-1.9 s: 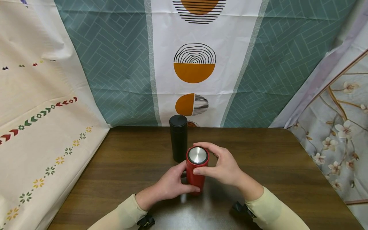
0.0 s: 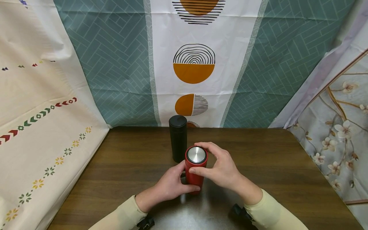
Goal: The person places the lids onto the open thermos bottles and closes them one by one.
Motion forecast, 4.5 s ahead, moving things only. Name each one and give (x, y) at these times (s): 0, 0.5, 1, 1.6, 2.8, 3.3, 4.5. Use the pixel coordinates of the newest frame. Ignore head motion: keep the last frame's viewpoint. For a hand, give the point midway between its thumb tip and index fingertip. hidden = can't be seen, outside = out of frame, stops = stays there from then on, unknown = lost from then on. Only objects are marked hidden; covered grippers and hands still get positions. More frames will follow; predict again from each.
red thermos lid with silver top: (196, 157) (197, 158) (197, 161) (197, 160) (200, 155) (204, 149) (213, 129)
red thermos bottle: (195, 180) (195, 181) (196, 182) (195, 182) (197, 177) (202, 170) (210, 150)
left hand: (198, 176) (198, 177) (198, 179) (199, 179) (200, 174) (204, 168) (211, 149)
right hand: (190, 158) (191, 157) (191, 160) (191, 162) (192, 155) (198, 149) (208, 130)

